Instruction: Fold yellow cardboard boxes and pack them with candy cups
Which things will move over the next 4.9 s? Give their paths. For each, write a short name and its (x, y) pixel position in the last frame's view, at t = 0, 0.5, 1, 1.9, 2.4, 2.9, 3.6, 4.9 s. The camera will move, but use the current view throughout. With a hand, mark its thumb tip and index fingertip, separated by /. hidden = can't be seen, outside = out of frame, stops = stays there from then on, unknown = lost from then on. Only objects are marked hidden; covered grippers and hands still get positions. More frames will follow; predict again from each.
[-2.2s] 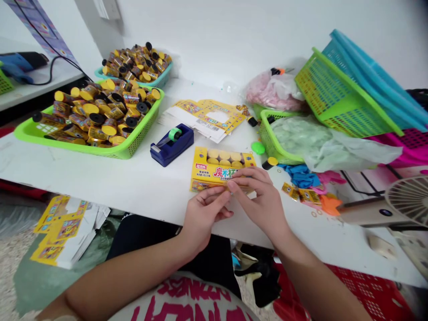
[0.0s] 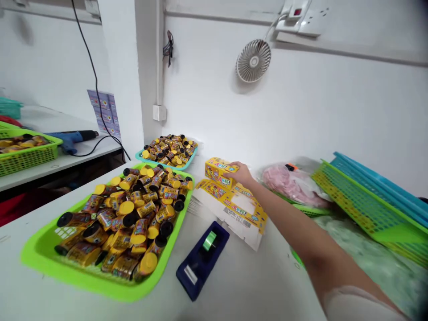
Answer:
yellow folding carton with window lid: (233, 207) (233, 207) (242, 209) outside outside outside outside outside

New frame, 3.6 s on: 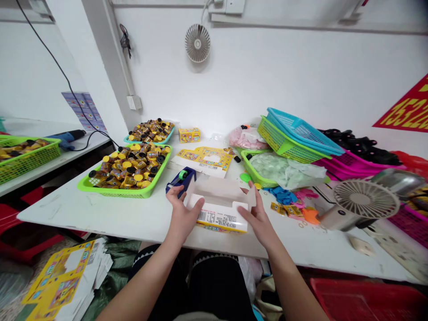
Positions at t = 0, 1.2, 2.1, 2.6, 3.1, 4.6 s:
yellow folding carton with window lid: (219, 205) (221, 207) (218, 219) (224, 223) (231, 201) (213, 203)
left hand: (201, 197)/(183, 189) (209, 218)/(205, 193) (204, 220)/(206, 211) (206, 226)/(199, 211) unknown
right hand: (243, 206)/(248, 184) (235, 170)/(227, 172) (213, 208)/(200, 195) (248, 198)/(232, 217) (251, 212)/(254, 184) (236, 227)/(229, 197)

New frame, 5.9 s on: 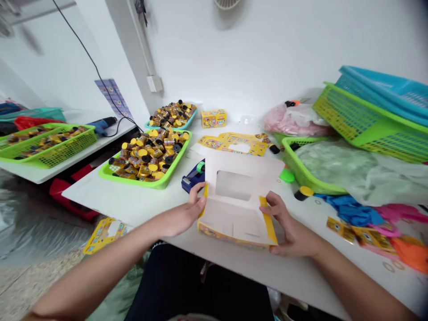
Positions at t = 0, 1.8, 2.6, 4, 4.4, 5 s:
yellow folding carton with window lid: (237, 207) (248, 206) (244, 205) (235, 205) stops
handful of four yellow-lidded candy cups: hidden hidden (145, 153) (237, 220) (241, 216) (247, 208)
left hand: (207, 194)/(209, 187) (146, 177)/(155, 154) (147, 159)/(150, 154) (240, 229)/(240, 205) (257, 219)/(264, 206) (236, 219)/(249, 203)
right hand: (268, 251)/(259, 209) (269, 239)/(264, 208) (266, 235)/(261, 206) (267, 258)/(258, 218) stops

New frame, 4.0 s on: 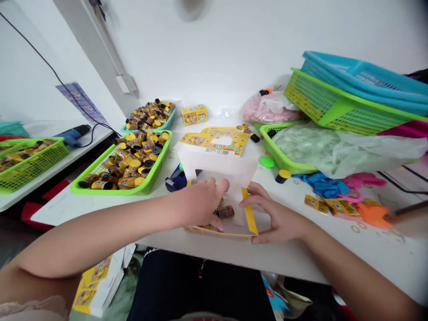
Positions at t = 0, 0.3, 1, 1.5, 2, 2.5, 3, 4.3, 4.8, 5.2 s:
handful of four yellow-lidded candy cups: (223, 212) (227, 208) (234, 200) (232, 205) (223, 201) (228, 201) (227, 211) (223, 200) stops
left hand: (225, 221)/(224, 198) (241, 208)/(246, 195) (222, 212)/(233, 194) (225, 216)/(228, 196) (208, 203)/(213, 198) (217, 202)/(218, 191) (215, 206)/(223, 194) (203, 203)/(212, 191) (184, 161)/(183, 158) (140, 179)/(143, 158)
right hand: (253, 244)/(240, 208) (252, 242)/(239, 208) (252, 243)/(238, 209) (252, 243)/(239, 209) (252, 243)/(237, 208) (250, 240)/(237, 206) (250, 239)/(237, 206) (249, 238)/(237, 206) (248, 234)/(238, 203) (249, 232)/(238, 202)

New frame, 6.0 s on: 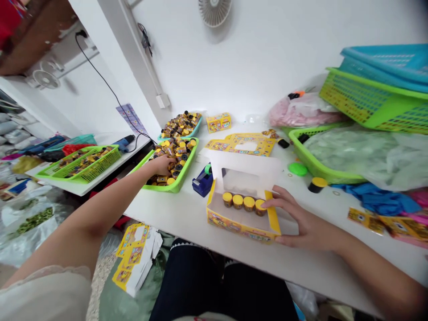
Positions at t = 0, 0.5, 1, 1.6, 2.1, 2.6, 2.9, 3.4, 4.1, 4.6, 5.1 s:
yellow folding carton with window lid: (244, 202) (244, 203) (237, 195) stops
handful of yellow candy cups: (171, 164) (166, 158) (164, 179) (168, 198) (170, 207) (170, 202) (171, 205) (164, 224) (172, 224) (182, 247) (171, 227)
yellow-lidded candy cup: hidden hidden (178, 175) (220, 202) (216, 196) stops
yellow-lidded candy cup: hidden hidden hidden (181, 189) (185, 203) (216, 184) (226, 199) hidden hidden hidden hidden
yellow-lidded candy cup: hidden hidden hidden (174, 177) (182, 189) (182, 183) (184, 187) (200, 206) (225, 205) (221, 206) (217, 206)
yellow-lidded candy cup: hidden hidden (153, 174) (161, 192) (167, 205) (169, 197) (170, 199) (172, 214) (177, 213) (195, 221) (241, 210)
yellow-lidded candy cup: hidden hidden (162, 200) (165, 215) (165, 228) (169, 220) (169, 223) (158, 240) (167, 242) (173, 258) (167, 241)
left hand: (170, 176)/(177, 163) (168, 168)/(170, 154) (171, 182)/(175, 170) (172, 193)/(175, 187) (177, 211)/(179, 201) (181, 205)/(181, 193) (180, 207)/(181, 194) (171, 230)/(188, 209) (184, 225)/(187, 203) (191, 268)/(203, 216) (173, 230)/(183, 199)
right hand: (275, 240)/(262, 207) (278, 242)/(261, 208) (269, 221)/(251, 180) (225, 207)/(222, 198) (212, 195)/(212, 193) (215, 194)/(209, 180) (218, 207)/(219, 204) (200, 212)/(188, 199) (226, 210)/(219, 207) (195, 227)/(183, 217) (243, 215)/(234, 206)

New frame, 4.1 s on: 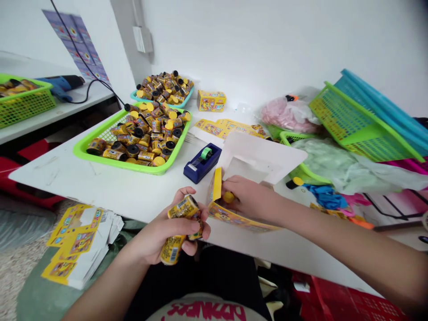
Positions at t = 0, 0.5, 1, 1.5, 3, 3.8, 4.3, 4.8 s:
handful of yellow candy cups: (182, 226) (199, 257) (186, 232) (207, 209) (252, 205) stops
yellow-lidded candy cup: (183, 209) (220, 224) (240, 201) stops
yellow-lidded candy cup: (171, 249) (183, 270) (175, 249) (202, 246) (274, 207) (268, 207) stops
left hand: (201, 227)/(193, 194) (215, 283)/(217, 212) (188, 236)/(191, 189) (202, 221)/(188, 189) (247, 209)/(255, 203) (245, 180)/(242, 180) (175, 127)/(160, 100) (188, 131)/(189, 124)
right hand: (230, 203)/(222, 199) (223, 232)/(203, 218) (244, 207)/(234, 197) (206, 260)/(195, 225) (279, 213)/(269, 205) (244, 207)/(243, 202) (317, 162)/(314, 168) (314, 172)/(320, 179)

